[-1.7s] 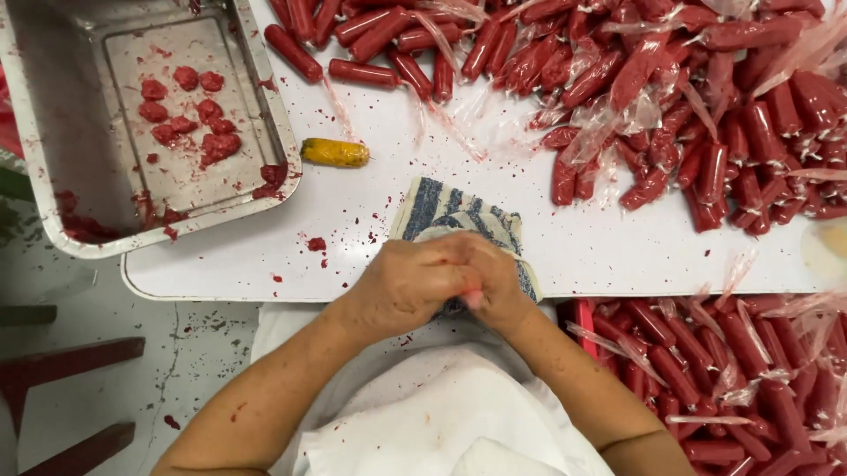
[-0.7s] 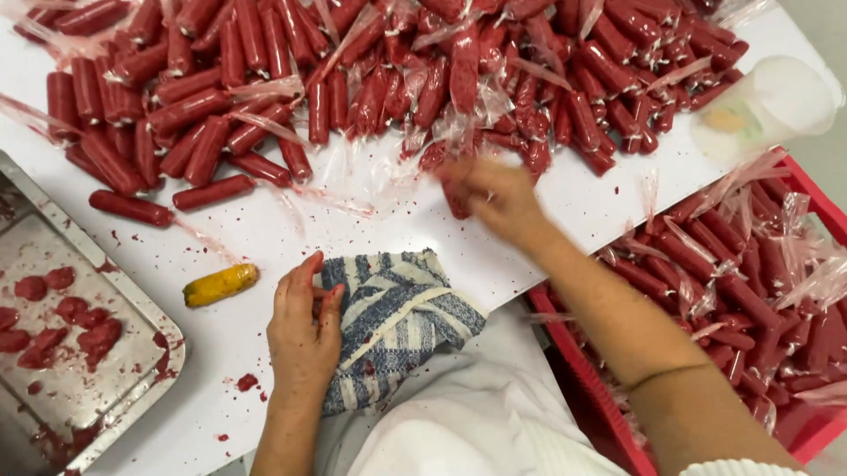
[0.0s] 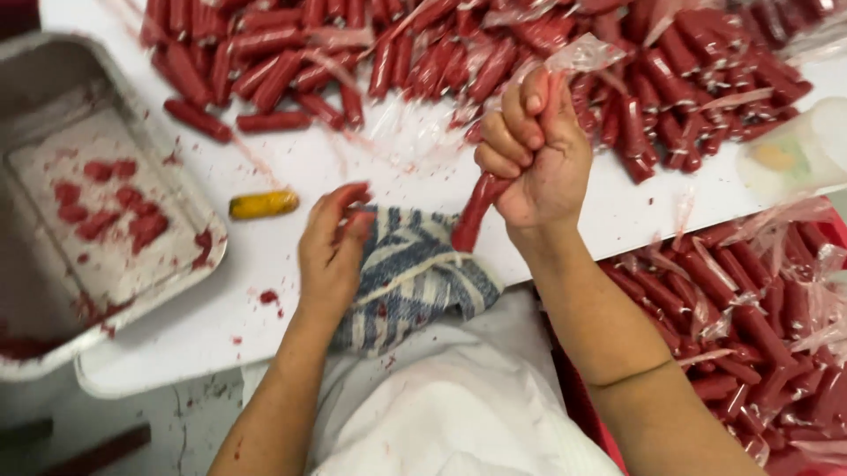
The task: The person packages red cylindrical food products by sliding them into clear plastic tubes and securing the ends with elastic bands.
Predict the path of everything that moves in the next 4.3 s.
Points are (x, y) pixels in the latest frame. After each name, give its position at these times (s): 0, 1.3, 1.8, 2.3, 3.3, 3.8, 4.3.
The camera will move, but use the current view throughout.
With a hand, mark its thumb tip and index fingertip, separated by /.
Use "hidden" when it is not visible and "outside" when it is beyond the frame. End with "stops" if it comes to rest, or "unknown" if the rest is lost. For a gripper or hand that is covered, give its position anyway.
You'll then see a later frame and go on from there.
red sausage in plastic tube: (482, 202) (383, 279) (375, 312) (230, 433) (349, 282) (392, 289) (400, 346)
left hand: (364, 219)/(367, 191) (393, 283)/(384, 286) (385, 321)/(355, 331) (257, 440)/(259, 427) (327, 254)/(349, 280) (237, 347)/(281, 302) (365, 357)/(374, 358)
right hand: (558, 78)/(536, 114) (436, 246)/(423, 263) (413, 222)/(400, 262) (246, 138)/(235, 110) (369, 279)/(373, 308) (367, 293)/(360, 300) (397, 369)/(395, 381)

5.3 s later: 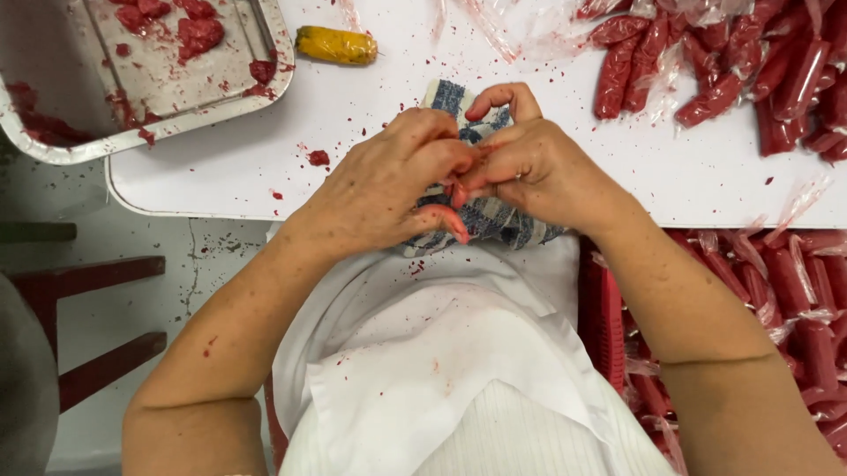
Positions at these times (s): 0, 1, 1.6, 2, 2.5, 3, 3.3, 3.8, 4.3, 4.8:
yellow pricking tool: (336, 45) (336, 45) (336, 45) (336, 45) (336, 45) (336, 45) (336, 45) (357, 53) (378, 62) (463, 146)
red sausage in plastic tube: (458, 188) (479, 191) hidden hidden hidden hidden hidden hidden hidden hidden
red sausage in plastic tube: hidden hidden hidden outside outside (509, 133) (501, 142) (483, 174) (515, 126) (517, 129)
left hand: (472, 230)/(458, 161) (493, 173)/(495, 187) (440, 117)/(450, 70) (453, 119)/(460, 87) (453, 119)/(463, 106) (521, 60)/(534, 37) (535, 62)/(553, 64) outside (349, 72)/(351, 73) (419, 165)/(449, 131)
right hand: (463, 196)/(454, 195) (467, 211)/(445, 175) unknown

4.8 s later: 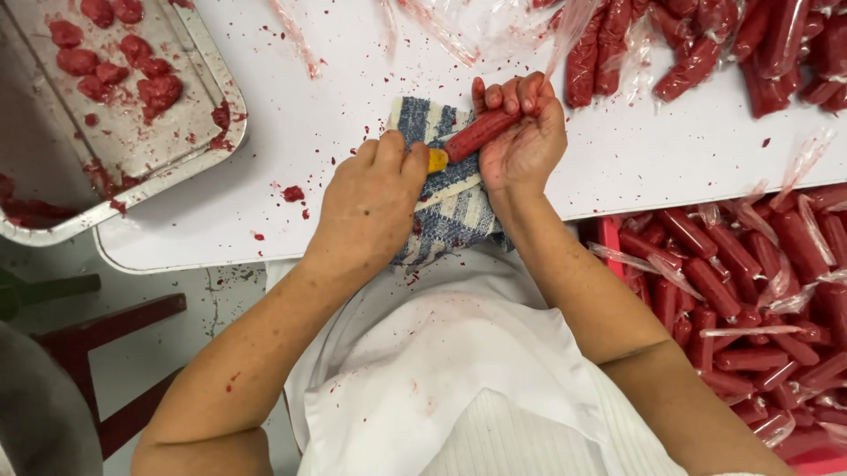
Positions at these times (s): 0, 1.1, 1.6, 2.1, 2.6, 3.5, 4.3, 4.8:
yellow pricking tool: (429, 160) (254, 55) stops
red sausage in plastic tube: (480, 134) (450, 166) (422, 176) (422, 255) (371, 137) (427, 187) (438, 200) hidden
left hand: (390, 183)/(414, 146) (421, 154)/(457, 155) (358, 221)/(411, 236) (393, 266)/(390, 269) (427, 168)/(437, 190) (454, 215)/(427, 188) (388, 92)/(398, 102) (395, 103)/(388, 46)
right hand: (529, 98)/(529, 110) (450, 157)/(436, 181) (396, 215)/(401, 211) (424, 290)/(421, 298) (422, 144)/(417, 150) (442, 189)/(426, 180) (419, 147)/(409, 181) outside

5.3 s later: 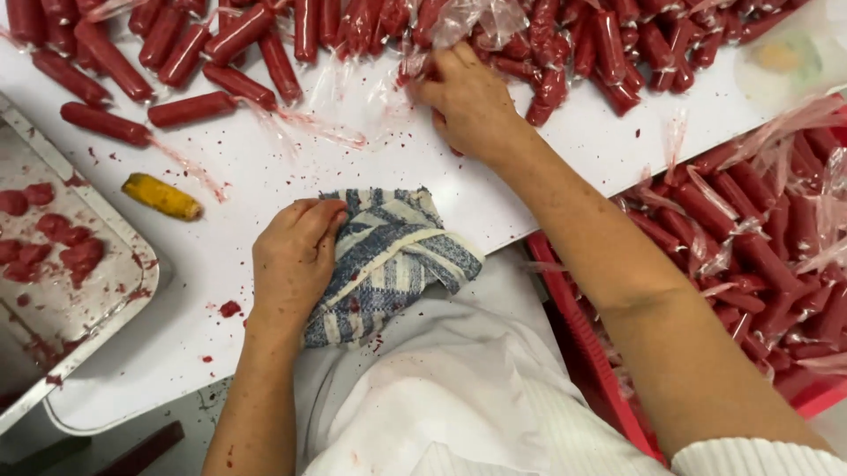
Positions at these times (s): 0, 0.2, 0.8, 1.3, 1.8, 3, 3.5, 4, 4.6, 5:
red sausage in plastic tube: (454, 132) (454, 132) (465, 155) (459, 155) (373, 230) (322, 267) (334, 279) (279, 319) (347, 341) (312, 339)
left hand: (339, 212)/(344, 204) (326, 225)/(330, 214) (363, 234)/(364, 230) (365, 237)/(365, 223) (387, 259)/(374, 224) (334, 276)/(313, 225) (327, 229)/(303, 271) (231, 351)/(254, 316) (335, 380)/(342, 386) (332, 317)/(353, 317)
right hand: (432, 109)/(415, 83) (456, 68)/(449, 74) (474, 194)/(469, 164) (457, 185)/(453, 137) (404, 176)/(375, 127) (328, 253)/(319, 261) (349, 263)/(350, 281) (343, 256)/(337, 281) (346, 381)/(343, 381) (340, 302)/(342, 301)

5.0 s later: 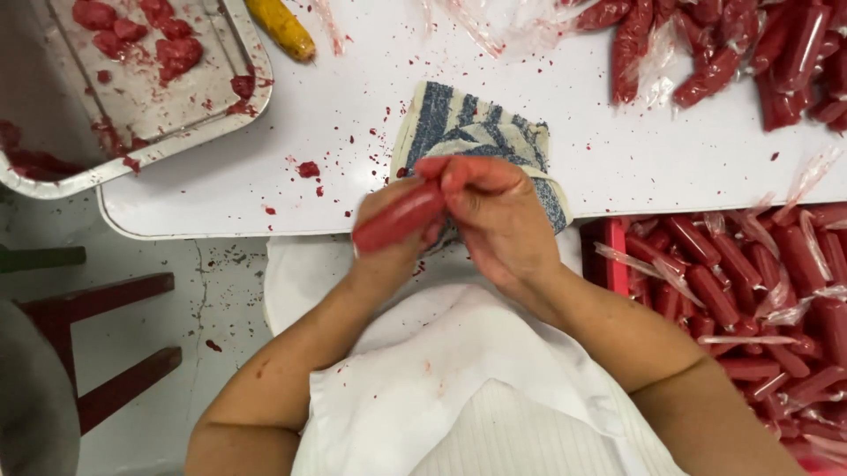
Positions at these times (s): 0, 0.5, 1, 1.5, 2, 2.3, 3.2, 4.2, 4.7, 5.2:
red sausage in plastic tube: (400, 217) (418, 188) (440, 180) (460, 167) (474, 63) (421, 39) hidden hidden hidden hidden
red sausage in plastic tube: (630, 56) (630, 56) (630, 56) (630, 56) (630, 56) (630, 56) (652, 45) (484, 151) (481, 166) (486, 144)
left hand: (431, 202)/(443, 213) (433, 174)/(417, 202) (468, 205)/(435, 173) (468, 170)/(474, 164) outside outside (460, 129)/(469, 118) (517, 72)/(527, 103) (452, 48)/outside (474, 103)/(467, 12)
right hand: (448, 188)/(449, 189) (460, 158)/(448, 186) (467, 183)/(445, 160) (467, 173)/(473, 145) outside (523, 97)/(512, 38) (648, 94)/(672, 25) (497, 149)/(490, 164) (524, 119)/(519, 128) (520, 105)/(495, 108)

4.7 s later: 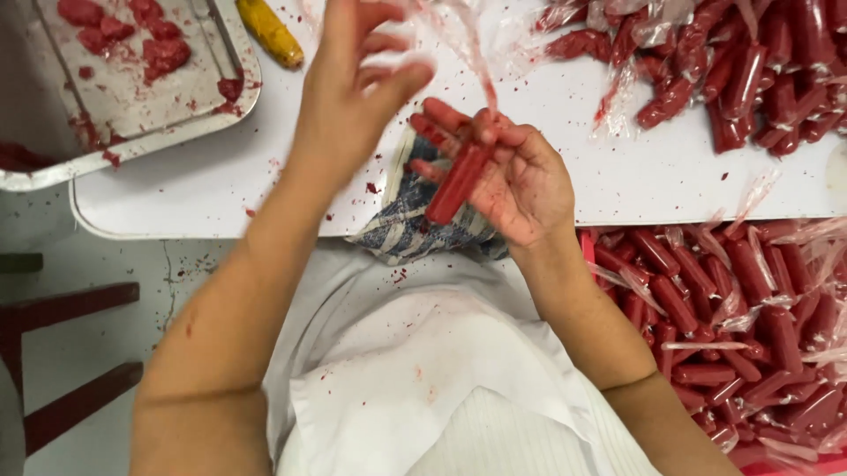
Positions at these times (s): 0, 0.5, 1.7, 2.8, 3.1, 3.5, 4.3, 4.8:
red sausage in plastic tube: (461, 176) (465, 155) (410, 190) (394, 218) (425, 207) (437, 173) (445, 155) hidden
left hand: (435, 65)/(409, 16) (454, 114)/(449, 34) (390, 260)/(393, 269) (411, 188)/(402, 216) (449, 249)/(427, 185) (459, 216)/(438, 184) (396, 76)/(395, 73) outside
right hand: (500, 133)/(495, 141) (497, 120)/(473, 122) (399, 248)/(390, 239) (439, 171)/(435, 197) (434, 205)/(427, 212) (442, 176)/(445, 158) (445, 94)/(419, 113) outside

